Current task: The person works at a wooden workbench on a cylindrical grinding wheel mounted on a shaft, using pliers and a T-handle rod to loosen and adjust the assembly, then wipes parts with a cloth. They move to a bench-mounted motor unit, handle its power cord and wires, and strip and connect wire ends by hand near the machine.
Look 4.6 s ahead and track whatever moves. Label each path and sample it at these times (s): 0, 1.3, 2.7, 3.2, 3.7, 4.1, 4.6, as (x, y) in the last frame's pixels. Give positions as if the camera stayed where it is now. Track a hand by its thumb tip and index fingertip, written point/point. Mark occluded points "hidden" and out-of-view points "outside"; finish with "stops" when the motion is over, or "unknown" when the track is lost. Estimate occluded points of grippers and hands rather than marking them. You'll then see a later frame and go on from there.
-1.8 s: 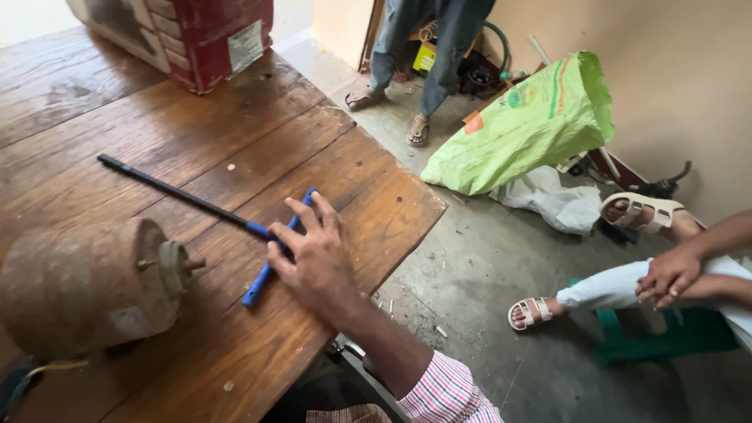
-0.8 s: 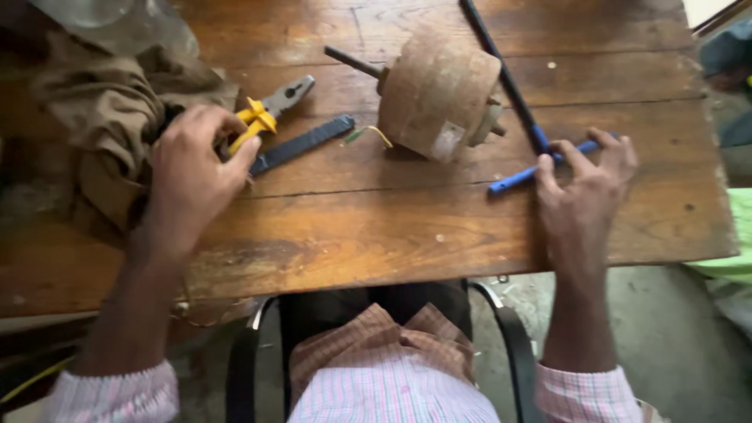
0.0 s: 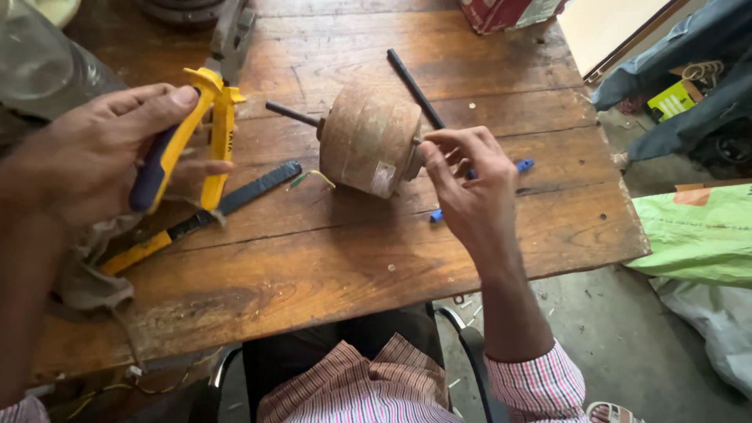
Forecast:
yellow-handled pliers: (214, 94) (305, 162) (297, 182) (293, 186) (296, 189) (298, 186) (300, 182)
left hand: (188, 101)/(211, 129) (309, 172)/(290, 187) (302, 193)/(289, 201) (307, 204)/(292, 200) (307, 206)/(294, 198) (310, 204)/(300, 196) (312, 202)/(295, 197)
right hand: (427, 148)/(433, 134) (416, 142)/(422, 141) (414, 156)/(413, 165) stops

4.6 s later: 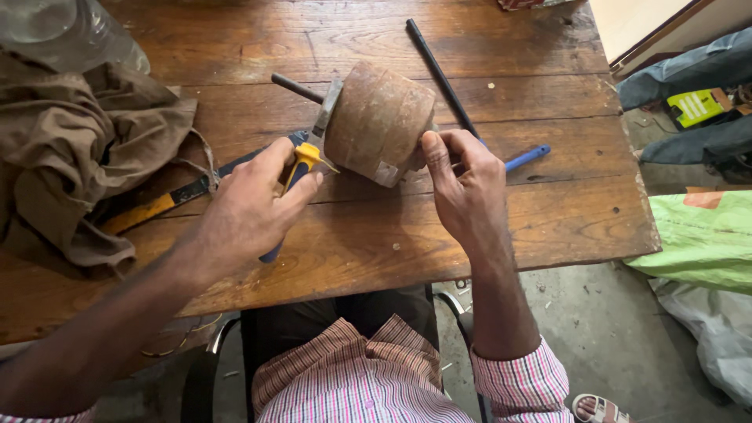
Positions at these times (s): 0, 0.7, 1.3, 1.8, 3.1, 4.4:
left hand: (318, 176)/(301, 169) (314, 171)/(293, 169) (318, 182)/(299, 164) (308, 181)/(292, 160) (310, 191)/(298, 163) (305, 187)/(287, 164)

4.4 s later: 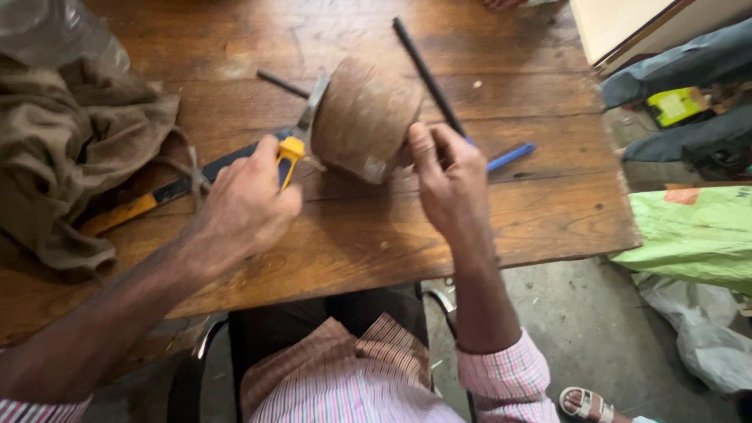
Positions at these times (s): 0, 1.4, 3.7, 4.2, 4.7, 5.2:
yellow-handled pliers: (291, 149) (290, 151) hidden hidden (225, 75) (225, 75)
rusty cylindrical motor with shaft: (365, 120) (350, 124) (300, 160) (300, 160) (300, 160) (318, 132)
right hand: (414, 127)/(407, 142) (424, 134)/(419, 143) (460, 220)/(475, 215) (440, 217)/(464, 206) (455, 296)/(475, 289) outside

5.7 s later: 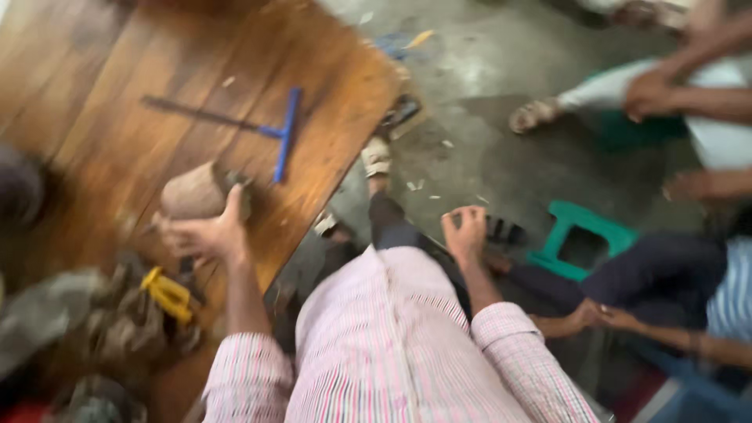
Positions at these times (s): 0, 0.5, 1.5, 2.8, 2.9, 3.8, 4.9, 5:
rusty cylindrical motor with shaft: (200, 194) (216, 196) (197, 206) (115, 243) stops
wood-mounted machine with blue cord: (399, 88) (399, 88) (399, 88) (399, 88) (399, 88) (399, 88) (423, 69) (437, 64)
left hand: (236, 190)/(153, 217) (239, 183)/(174, 216) (186, 196)/(179, 230) (50, 225)/(65, 241) (52, 219)/(54, 238) outside (361, 5)/outside (359, 6)/(345, 3)
right hand: (444, 213)/(453, 211) (483, 104)/(493, 102) (432, 145)/(442, 142) (442, 160)/(454, 158) (445, 167)/(456, 166) (418, 48)/(425, 43) (437, 71)/(435, 69) (450, 66)/(451, 63)

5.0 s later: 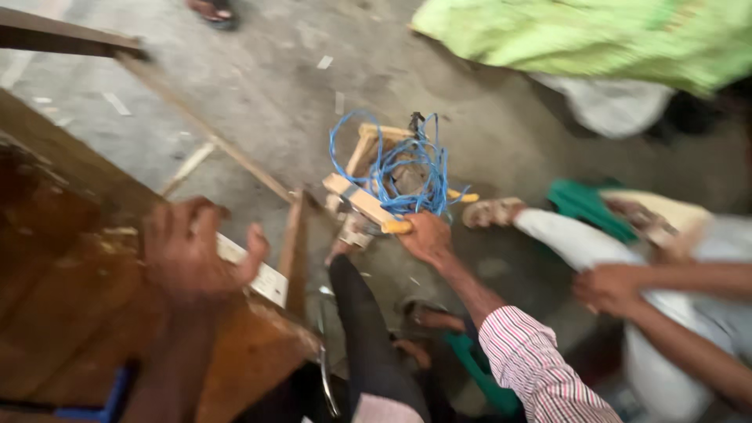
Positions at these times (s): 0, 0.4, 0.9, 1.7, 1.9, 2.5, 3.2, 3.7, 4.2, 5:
blue T-handle socket wrench: (73, 412) (73, 412) (73, 412) (73, 412) (73, 412) (73, 412) outside outside stops
wood-mounted machine with blue cord: (388, 182) (466, 286) outside outside outside outside outside outside outside outside
left hand: (247, 226)/(223, 220) (258, 220)/(229, 209) outside outside outside outside outside outside outside outside
right hand: (393, 231)/(397, 220) (511, 372)/(531, 386) outside outside outside outside outside unknown

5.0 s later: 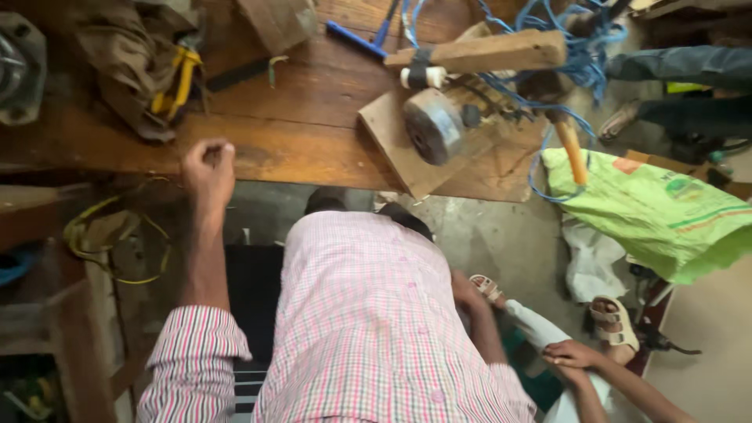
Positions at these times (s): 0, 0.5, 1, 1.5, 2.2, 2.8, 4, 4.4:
green and yellow screwdriver: hidden hidden hidden hidden (215, 310) (437, 205) (375, 153) (403, 211)
left hand: (229, 146)/(227, 143) (287, 291)/(285, 291) (277, 322)/(282, 311) (43, 379)/(21, 375) (170, 265)/(158, 262) (306, 235)/(310, 231) (235, 241)/(238, 238) (261, 238)/(265, 235)
right hand: (427, 279)/(429, 270) (462, 261)/(443, 242) (449, 241)/(440, 231) (415, 258)/(411, 249) (323, 296)/(319, 266) (438, 223)/(447, 205) (361, 142)/(359, 142) (392, 222)/(414, 205)

